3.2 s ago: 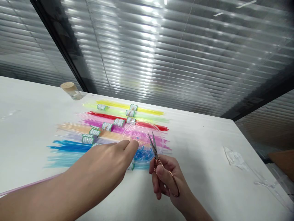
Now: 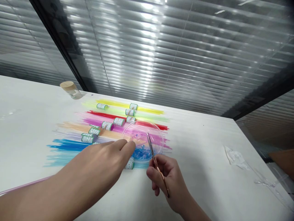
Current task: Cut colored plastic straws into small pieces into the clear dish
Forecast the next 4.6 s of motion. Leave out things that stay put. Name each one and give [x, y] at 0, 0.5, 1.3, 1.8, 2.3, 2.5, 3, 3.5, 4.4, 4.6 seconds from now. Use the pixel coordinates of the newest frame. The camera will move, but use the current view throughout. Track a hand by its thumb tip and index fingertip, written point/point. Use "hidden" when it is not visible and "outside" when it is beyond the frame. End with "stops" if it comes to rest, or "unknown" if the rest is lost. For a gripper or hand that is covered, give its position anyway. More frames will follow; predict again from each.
rose-gold scissors: [156, 165] [154, 167] [154, 167] [157, 165] [154, 167] [154, 168] [151, 168] [151, 169] [151, 168] [153, 165]
left hand: [106, 160]/[120, 163] [108, 160]/[121, 164] [110, 162]/[126, 164] unknown
right hand: [141, 169]/[150, 175] [139, 175]/[149, 176] [138, 174]/[149, 178] [142, 170]/[151, 175] [140, 179]/[149, 179] [140, 178]/[150, 179] [137, 180]/[150, 182] [135, 181]/[149, 180] [135, 181]/[149, 180] [137, 175]/[150, 178]

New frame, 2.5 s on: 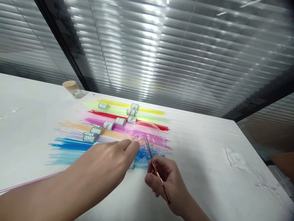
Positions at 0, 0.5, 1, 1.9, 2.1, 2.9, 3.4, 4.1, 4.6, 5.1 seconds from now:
left hand: [119, 156]/[130, 157] [117, 160]/[133, 157] [116, 161]/[133, 162] [116, 162]/[130, 161] [113, 159]/[127, 159] [108, 160]/[124, 162] [110, 158]/[124, 161] unknown
right hand: [141, 177]/[150, 178] [138, 180]/[150, 181] [136, 181]/[149, 180] [136, 181]/[149, 180] [138, 174]/[151, 178] [147, 174]/[150, 178] [143, 176]/[148, 179] [138, 175]/[148, 179] [145, 170]/[150, 177] [137, 179]/[147, 181]

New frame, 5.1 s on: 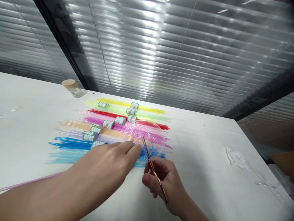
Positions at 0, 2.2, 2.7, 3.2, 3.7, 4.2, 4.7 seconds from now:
left hand: [118, 157]/[134, 157] [113, 157]/[129, 158] [115, 159]/[130, 158] [115, 159]/[132, 157] [109, 157]/[123, 161] [110, 158]/[124, 161] [111, 159]/[126, 161]
right hand: [137, 178]/[148, 180] [140, 175]/[147, 176] [138, 176]/[147, 178] [136, 174]/[147, 177] [141, 170]/[148, 176] [141, 175]/[148, 177] [145, 169]/[148, 175]

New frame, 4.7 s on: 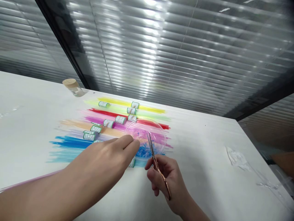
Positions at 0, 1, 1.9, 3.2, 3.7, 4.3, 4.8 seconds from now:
rose-gold scissors: [156, 164] [151, 165] [151, 166] [150, 168] [150, 169] [151, 165] [153, 164]
bunch of thin pink-purple straws: [41, 177] [48, 175] [49, 174] hidden hidden [49, 174] [48, 174]
left hand: [111, 158]/[126, 160] [115, 159]/[129, 159] [117, 157]/[131, 155] unknown
right hand: [145, 169]/[148, 174] [135, 175]/[145, 177] [137, 176]/[145, 180] [134, 179]/[144, 178] [132, 181]/[143, 177] [134, 174]/[145, 177] [138, 169]/[146, 175]

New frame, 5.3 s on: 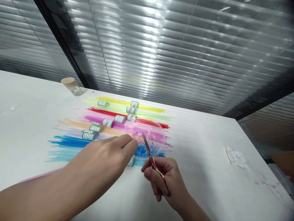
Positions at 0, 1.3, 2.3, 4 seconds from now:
bunch of thin pink-purple straws: [48, 173] hidden [55, 171] [55, 172]
right hand: [141, 169]/[144, 177] [136, 176]/[143, 178] [141, 171]/[144, 178] [135, 173]/[140, 177]

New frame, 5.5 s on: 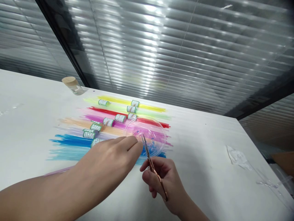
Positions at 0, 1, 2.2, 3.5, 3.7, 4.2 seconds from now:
left hand: [120, 155]/[131, 160] [122, 158]/[134, 161] [116, 158]/[131, 158] [122, 155]/[132, 157] [116, 158]/[129, 158] [117, 162]/[130, 163]
right hand: [139, 172]/[143, 179] [137, 173]/[144, 177] [137, 174]/[143, 178] [133, 175]/[142, 175] [135, 173]/[143, 175] [136, 173]/[144, 175]

